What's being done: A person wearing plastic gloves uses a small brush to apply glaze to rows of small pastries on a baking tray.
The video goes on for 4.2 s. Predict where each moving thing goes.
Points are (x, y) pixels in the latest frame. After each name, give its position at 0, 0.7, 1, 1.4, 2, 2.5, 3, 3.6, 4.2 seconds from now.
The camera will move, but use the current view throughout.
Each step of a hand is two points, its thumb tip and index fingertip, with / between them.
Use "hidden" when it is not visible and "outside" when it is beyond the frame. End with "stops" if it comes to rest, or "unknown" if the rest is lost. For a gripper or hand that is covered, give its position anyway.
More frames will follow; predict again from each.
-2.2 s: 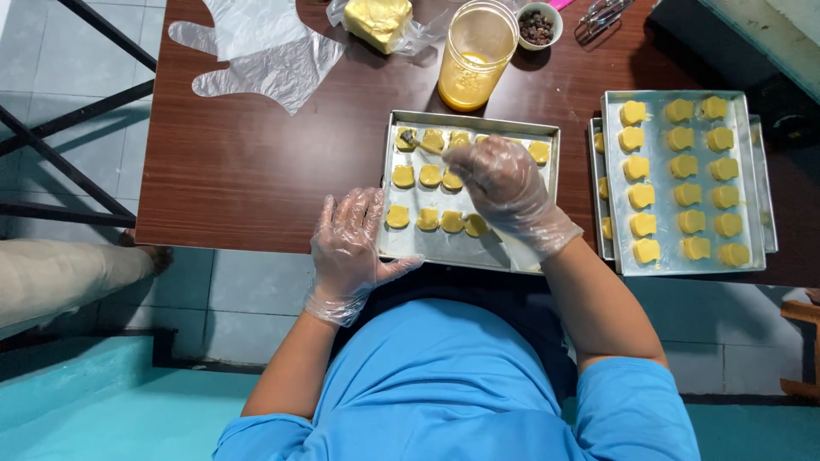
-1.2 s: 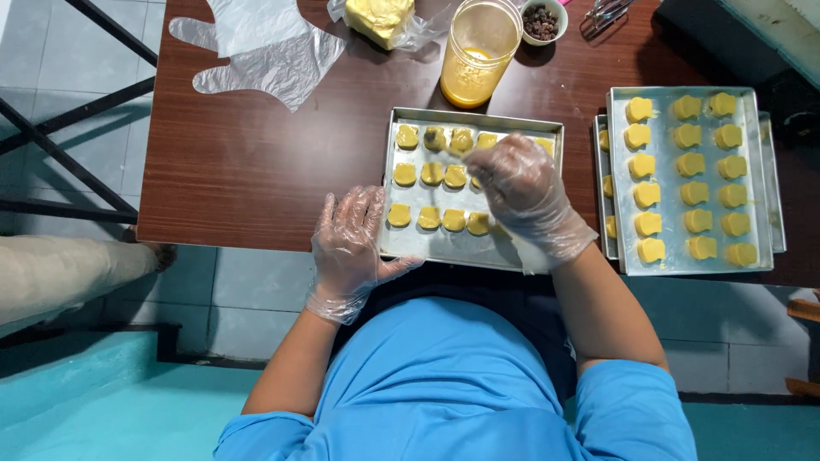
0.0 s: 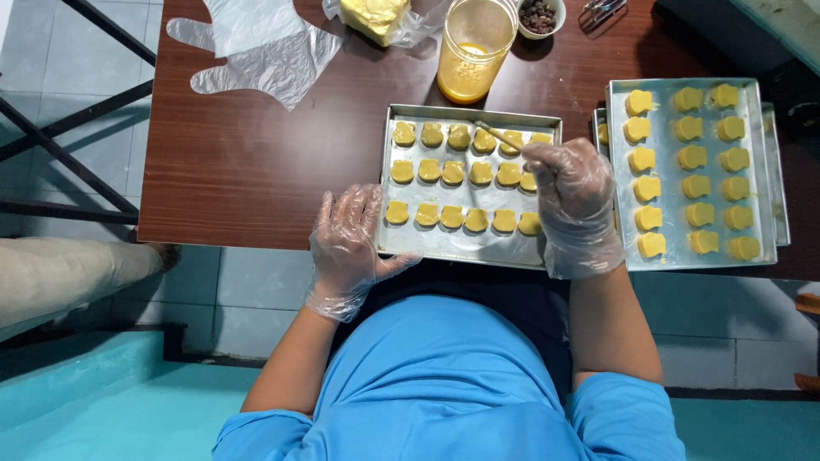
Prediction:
small wooden-handled brush: (505, 140) (485, 142) (489, 141) (492, 142) (503, 141) (495, 156) stops
right hand: (531, 167)/(519, 157) (513, 158)/(503, 154) (527, 155)/(516, 154) (519, 149)/(514, 143) (522, 161)/(513, 152) (515, 166)/(507, 164) stops

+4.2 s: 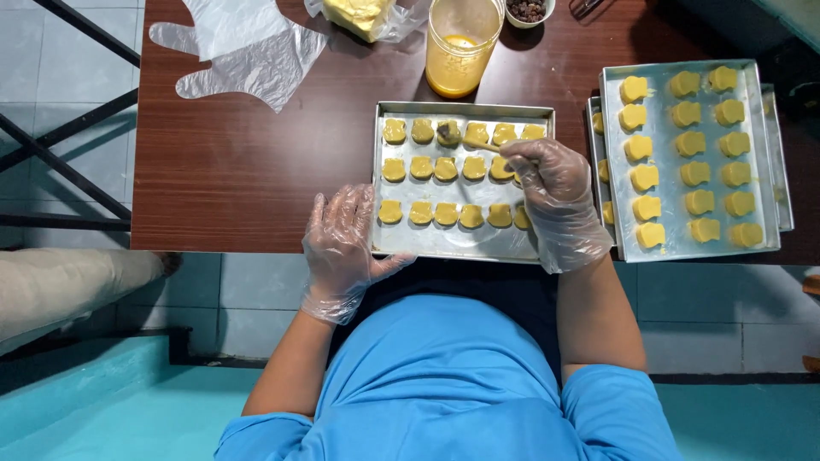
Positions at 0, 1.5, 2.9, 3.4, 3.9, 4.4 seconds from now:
small wooden-handled brush: (484, 146) (589, 7) (536, 124) (541, 132) (547, 134) (533, 133)
left hand: (413, 255)/(373, 193) (414, 256)/(369, 192) (377, 88)/(372, 99) (385, 102)/(375, 108) stops
right hand: (508, 155)/(502, 153) (684, 2)/(652, 2) (570, 115)/(561, 127) (595, 117)/(577, 130) (611, 124)/(593, 135) (580, 120)/(564, 131)

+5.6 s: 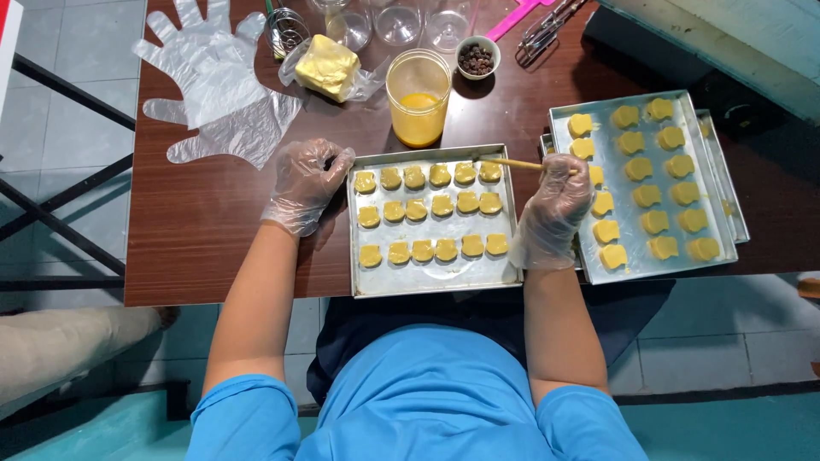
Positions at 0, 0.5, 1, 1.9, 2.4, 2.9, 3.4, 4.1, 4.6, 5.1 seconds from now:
small wooden-handled brush: (523, 164) (525, 162) (549, 167) (417, 242) (445, 243) (446, 249) (492, 240) (501, 241) (508, 240) (521, 245)
left hand: (354, 150)/(347, 156) (353, 156)/(346, 161) (351, 153)/(344, 158) (353, 153)/(345, 159) (349, 153)/(344, 160) (343, 150)/(337, 167) (345, 152)/(332, 171) (344, 151)/(338, 166) (339, 155)/(340, 158) (344, 152)/(339, 166)
right hand: (565, 152)/(546, 163) (567, 153)/(548, 163) (592, 169)/(574, 172) (433, 232)/(437, 240) (457, 236)/(458, 242) (475, 247)/(472, 251) (525, 238)/(519, 244) (536, 236)/(528, 241) (545, 235)/(537, 241) (555, 237)/(549, 246)

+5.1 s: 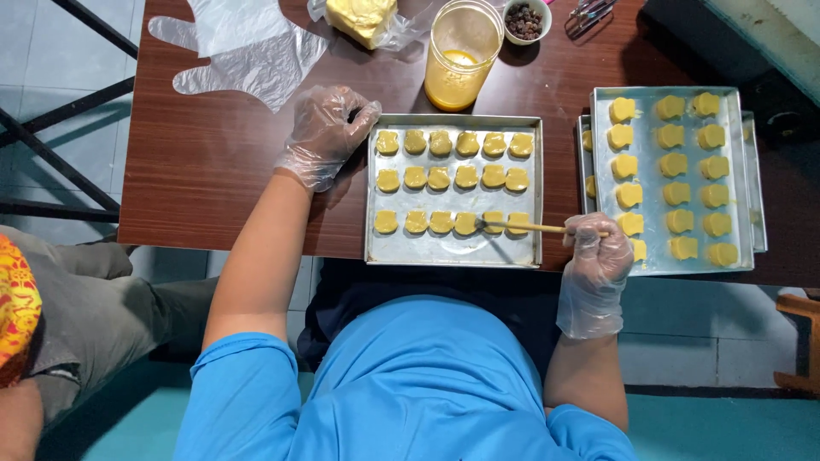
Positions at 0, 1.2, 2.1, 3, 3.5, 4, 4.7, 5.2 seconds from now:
small wooden-handled brush: (541, 228) (571, 233) hidden (457, 54) stops
metal baking tray of pastries: (455, 190) (455, 190) (455, 190) (455, 190) (458, 187) (495, 201) (701, 180) (687, 180)
left hand: (374, 105)/(366, 120) (377, 104)/(369, 113) (373, 109)/(370, 116) (387, 106)/(378, 113) (426, 183)/(396, 142) (382, 190)/(396, 167) (632, 194)/(632, 146) (621, 193)/(619, 151)
right hand: (586, 223)/(577, 232) (617, 238)/(606, 244) outside (548, 203)/(556, 188) (517, 194)/(524, 185) (580, 219)/(594, 201) (794, 184)/(785, 174) (780, 185)/(772, 173)

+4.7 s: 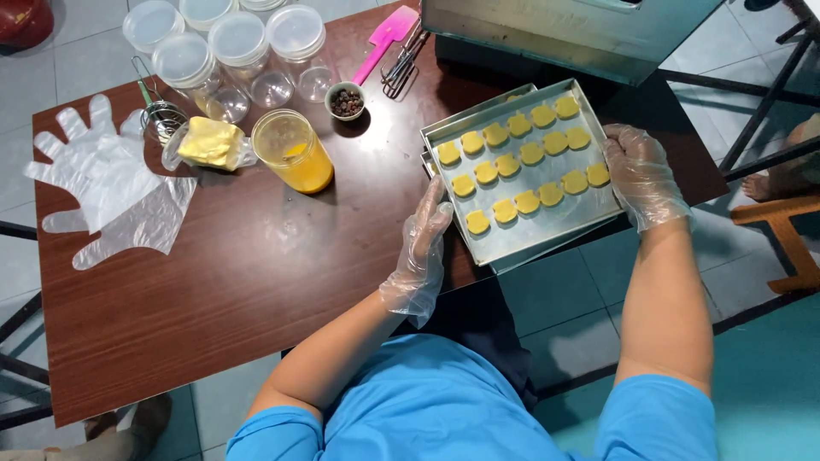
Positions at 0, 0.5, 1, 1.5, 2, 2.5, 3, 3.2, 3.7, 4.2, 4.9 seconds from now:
left hand: (450, 213)/(449, 171) (451, 213)/(448, 177) (375, 259)/(361, 217) (332, 257)/(313, 210) (335, 259)/(322, 219) (330, 251)/(330, 227) (338, 259)/(338, 234) (338, 260)/(338, 236) (340, 256)/(343, 232) (350, 273)/(355, 245) (349, 274)/(351, 247)
right hand: (605, 143)/(599, 137) (601, 146)/(594, 138) (468, 203)/(464, 181) (295, 206)/(296, 203) (322, 209)/(323, 212) (340, 194)/(344, 194) (312, 217)/(312, 217) (325, 212)/(325, 215) (341, 190)/(340, 193) (324, 208)/(323, 212) (324, 213)/(325, 216)

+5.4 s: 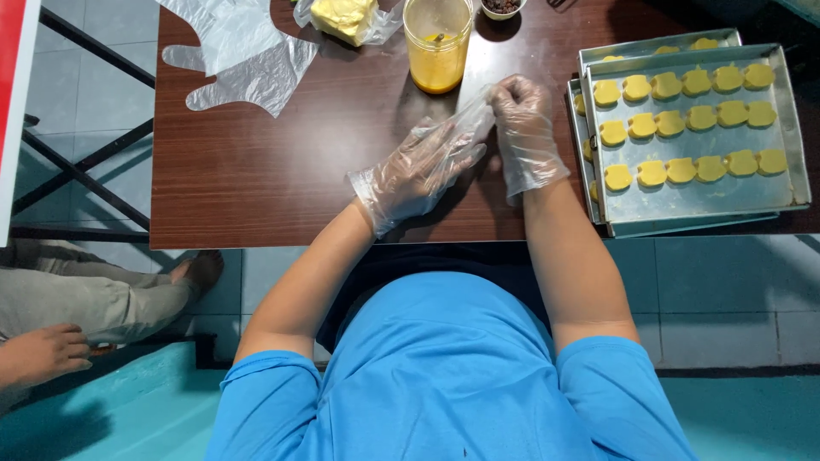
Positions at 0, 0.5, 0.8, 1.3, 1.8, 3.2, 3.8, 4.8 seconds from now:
left hand: (447, 169)/(477, 153) (475, 193)/(475, 170) (473, 197)/(473, 175) (471, 193)/(484, 171) (449, 182)/(460, 148) (461, 199)/(478, 167) (469, 225)/(486, 199) (335, 151)/(321, 126)
right hand: (486, 89)/(494, 102) (432, 127)/(431, 124) (453, 104)/(448, 111) (444, 110)/(442, 112) (479, 110)/(466, 106) (494, 160)/(484, 164) (475, 147)/(476, 161) (487, 144)/(507, 109)

